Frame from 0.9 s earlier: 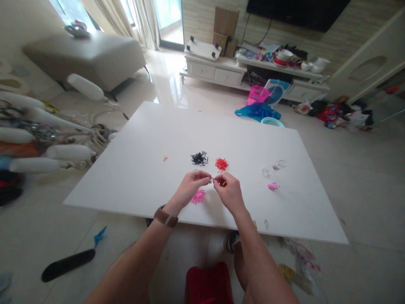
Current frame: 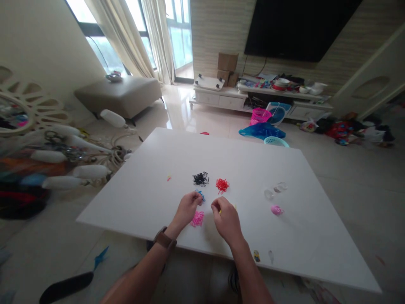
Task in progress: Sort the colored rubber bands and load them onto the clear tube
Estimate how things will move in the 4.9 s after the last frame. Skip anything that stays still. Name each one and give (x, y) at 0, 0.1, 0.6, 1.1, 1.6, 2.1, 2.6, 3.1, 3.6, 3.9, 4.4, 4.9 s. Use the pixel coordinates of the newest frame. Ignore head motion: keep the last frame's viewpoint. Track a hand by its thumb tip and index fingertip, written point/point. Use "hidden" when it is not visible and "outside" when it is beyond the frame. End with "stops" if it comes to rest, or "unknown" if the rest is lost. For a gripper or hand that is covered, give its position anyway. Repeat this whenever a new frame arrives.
red rubber band: (169, 179) (169, 179) (169, 179) (180, 186) (194, 195) (212, 206) (215, 203) (211, 202) (212, 204) (213, 205) (212, 201) (224, 197)
left hand: (202, 197)/(202, 201) (199, 194)/(198, 196) (194, 175)/(193, 176) (169, 179)/(171, 180) (211, 200)/(208, 199) (215, 205)/(211, 204) (205, 204)/(206, 206) (211, 204)/(208, 203) (210, 205)/(210, 207) (211, 206)/(211, 207) (204, 199)/(203, 203) (203, 197)/(205, 199)
right hand: (216, 206)/(214, 210) (217, 206)/(215, 210) (218, 210)/(216, 214) (217, 210)/(215, 214) (221, 207)/(216, 207) (215, 208)/(211, 207) (219, 202)/(218, 204) (215, 201)/(213, 204) (216, 203)/(214, 206) (217, 204)/(215, 207) (222, 204)/(220, 208) (227, 197)/(225, 200)

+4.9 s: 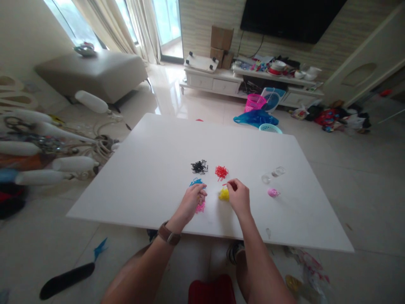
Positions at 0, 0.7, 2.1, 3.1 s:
yellow rubber band: hidden (203, 192) (212, 187) (230, 191)
left hand: (205, 185)/(206, 186) (200, 180)/(207, 181) (210, 186)/(209, 187) (181, 170)/(200, 162)
right hand: (227, 184)/(226, 186) (205, 194)/(203, 196) (216, 188)/(215, 191) (233, 193)/(230, 194)

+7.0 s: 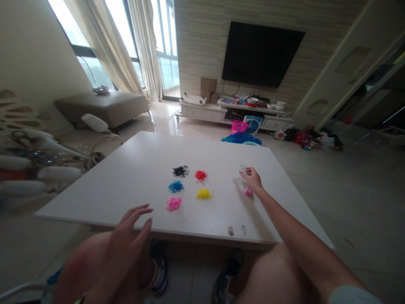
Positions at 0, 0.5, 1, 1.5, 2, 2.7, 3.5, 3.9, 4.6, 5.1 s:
clear plastic tube: (244, 171) (216, 173) (193, 169) (198, 178) (199, 184) (200, 184) (199, 178) (200, 179) (199, 185) (199, 185)
left hand: (157, 213)/(162, 209) (211, 190)/(212, 176) (196, 179)/(194, 170) (194, 185)/(198, 176) (196, 190)/(201, 182) (199, 192)/(203, 184) (200, 188)/(200, 180) (199, 190)/(201, 181) (198, 192)/(201, 183) (200, 193)/(203, 185)
right hand: (240, 173)/(245, 169) (214, 180)/(218, 176) (207, 197)/(204, 191) (211, 188)/(209, 189) (211, 185)/(210, 186) (209, 185)/(205, 185) (216, 188)/(213, 186) (215, 196)/(211, 194) (218, 185)/(215, 186) (210, 186)/(209, 186)

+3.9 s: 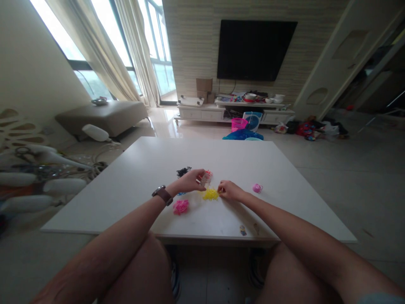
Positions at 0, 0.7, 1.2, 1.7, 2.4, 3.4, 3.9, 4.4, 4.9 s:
right hand: (222, 195)/(218, 194) (224, 184)/(222, 185) (217, 185)/(216, 185) (222, 179)/(219, 180) (222, 197)/(219, 195) (223, 185)/(222, 186) (219, 189)/(217, 190) (217, 181)/(218, 181) (222, 197)/(218, 195)

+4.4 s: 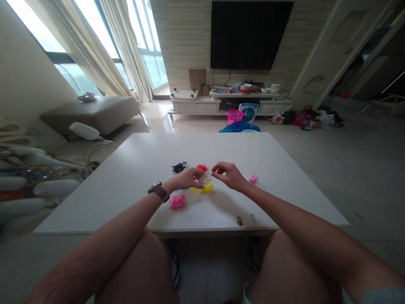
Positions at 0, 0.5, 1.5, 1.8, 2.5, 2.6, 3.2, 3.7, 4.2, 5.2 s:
right hand: (212, 174)/(213, 174) (219, 190)/(214, 188) (215, 192)/(213, 192) (216, 184)/(215, 184) (212, 181)/(212, 180) (212, 182)/(212, 179) (211, 177)/(211, 176) (220, 183)/(217, 181) (219, 187)/(216, 188) (213, 178)/(210, 178)

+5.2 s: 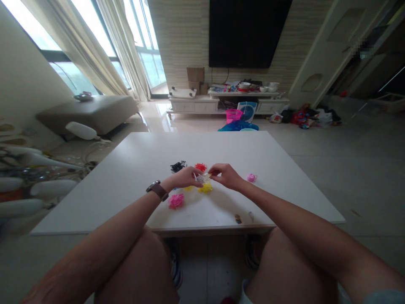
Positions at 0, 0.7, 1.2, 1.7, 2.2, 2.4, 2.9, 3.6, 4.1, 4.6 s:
clear plastic tube: (201, 178) (201, 178) (202, 175) (199, 171) (198, 173) (196, 175) (199, 179) (201, 177) (196, 170) (196, 167)
left hand: (202, 186)/(203, 181) (203, 185)/(204, 179) (203, 183)/(203, 177) (201, 179)/(199, 174) (198, 180)/(197, 178) (195, 182)/(196, 179) (198, 186)/(202, 179) (203, 184)/(204, 179) (201, 179)/(202, 173) (200, 174)/(198, 168)
right hand: (211, 177)/(209, 176) (213, 176)/(209, 175) (216, 175)/(206, 172) (211, 193)/(210, 186) (214, 183)/(212, 183) (216, 179)/(214, 179) (212, 180)/(210, 181) (210, 175)/(209, 176) (216, 178)/(212, 177) (208, 191)/(204, 186)

